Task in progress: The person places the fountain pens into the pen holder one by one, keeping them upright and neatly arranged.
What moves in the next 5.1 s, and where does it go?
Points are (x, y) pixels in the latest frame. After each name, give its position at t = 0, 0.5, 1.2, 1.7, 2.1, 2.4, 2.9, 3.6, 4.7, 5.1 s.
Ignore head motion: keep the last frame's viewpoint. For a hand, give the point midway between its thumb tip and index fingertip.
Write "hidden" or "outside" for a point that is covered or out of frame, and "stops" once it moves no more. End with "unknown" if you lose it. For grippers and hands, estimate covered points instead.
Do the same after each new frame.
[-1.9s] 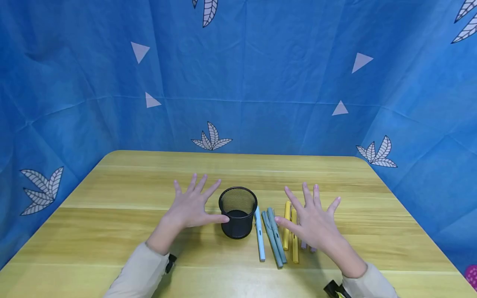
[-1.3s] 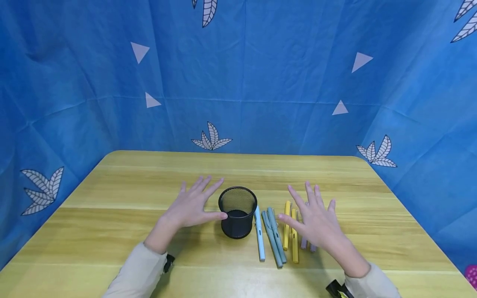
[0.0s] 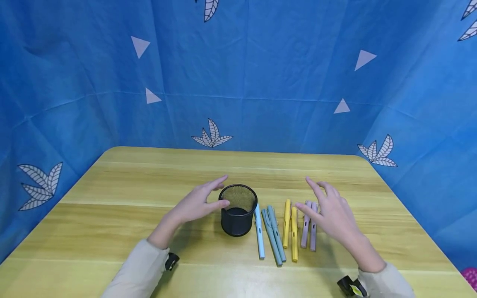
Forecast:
lavender fountain pen: (314, 227) (314, 227) (314, 227) (314, 227) (314, 227) (314, 227) (314, 226) (316, 226) (320, 225) (323, 217)
right hand: (302, 190) (312, 187) (316, 190) (317, 202) (315, 209) (315, 209) (314, 210) (315, 210) (320, 206) (323, 200)

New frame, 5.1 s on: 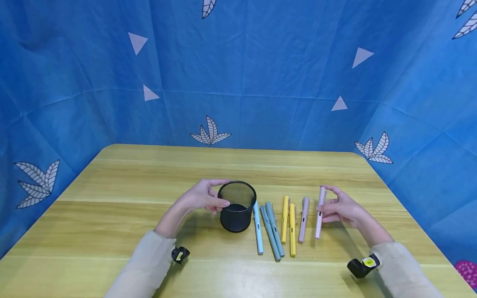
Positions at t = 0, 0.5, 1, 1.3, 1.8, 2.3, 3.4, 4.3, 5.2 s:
lavender fountain pen: (320, 213) (312, 203) (300, 195) (292, 191) (281, 185) (269, 179) (247, 183) (240, 194) (239, 202)
right hand: (320, 196) (313, 184) (303, 177) (295, 173) (284, 169) (274, 164) (250, 168) (242, 179) (240, 181)

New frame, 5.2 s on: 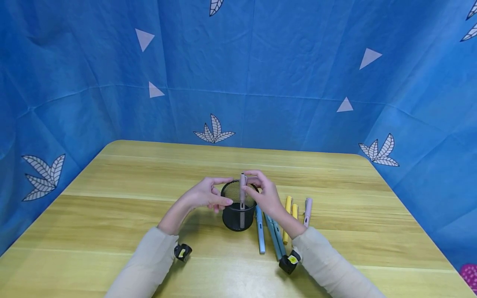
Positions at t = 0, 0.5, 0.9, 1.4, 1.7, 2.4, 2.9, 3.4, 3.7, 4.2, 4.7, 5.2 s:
right hand: (244, 179) (247, 177) (254, 175) (269, 176) (275, 177) (291, 180) (300, 183) (307, 188) (309, 191) (312, 195) (310, 199) (307, 201)

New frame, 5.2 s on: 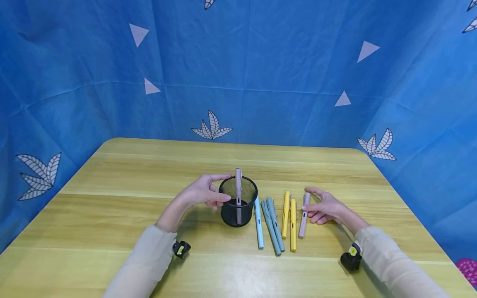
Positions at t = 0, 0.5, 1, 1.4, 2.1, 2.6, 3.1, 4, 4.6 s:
lavender fountain pen: (305, 215) (306, 215) (308, 212) (309, 202) (301, 189) (291, 186) (282, 179) (266, 171) (255, 176)
right hand: (305, 197) (304, 199) (308, 197) (309, 187) (307, 173) (295, 169) (289, 162) (277, 154) (264, 158)

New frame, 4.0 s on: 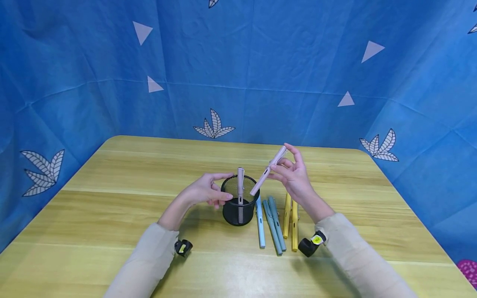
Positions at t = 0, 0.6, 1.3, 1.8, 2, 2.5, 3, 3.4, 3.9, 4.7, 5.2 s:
lavender fountain pen: (268, 171) (258, 175) (251, 184) (252, 186) (249, 190) (245, 194) stops
right hand: (280, 154) (267, 158) (255, 166) (254, 167) (252, 170) (253, 171) (256, 173) (263, 175) (274, 179) (289, 187) (294, 193)

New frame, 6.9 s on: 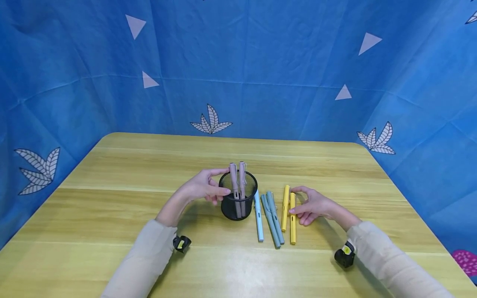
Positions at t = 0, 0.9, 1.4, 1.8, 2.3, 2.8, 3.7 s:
yellow fountain pen: (293, 219) (296, 217) (296, 210) (296, 205) (293, 195) (289, 187) (280, 173)
right hand: (291, 200) (293, 201) (294, 193) (297, 188) (296, 179) (292, 170) (288, 158)

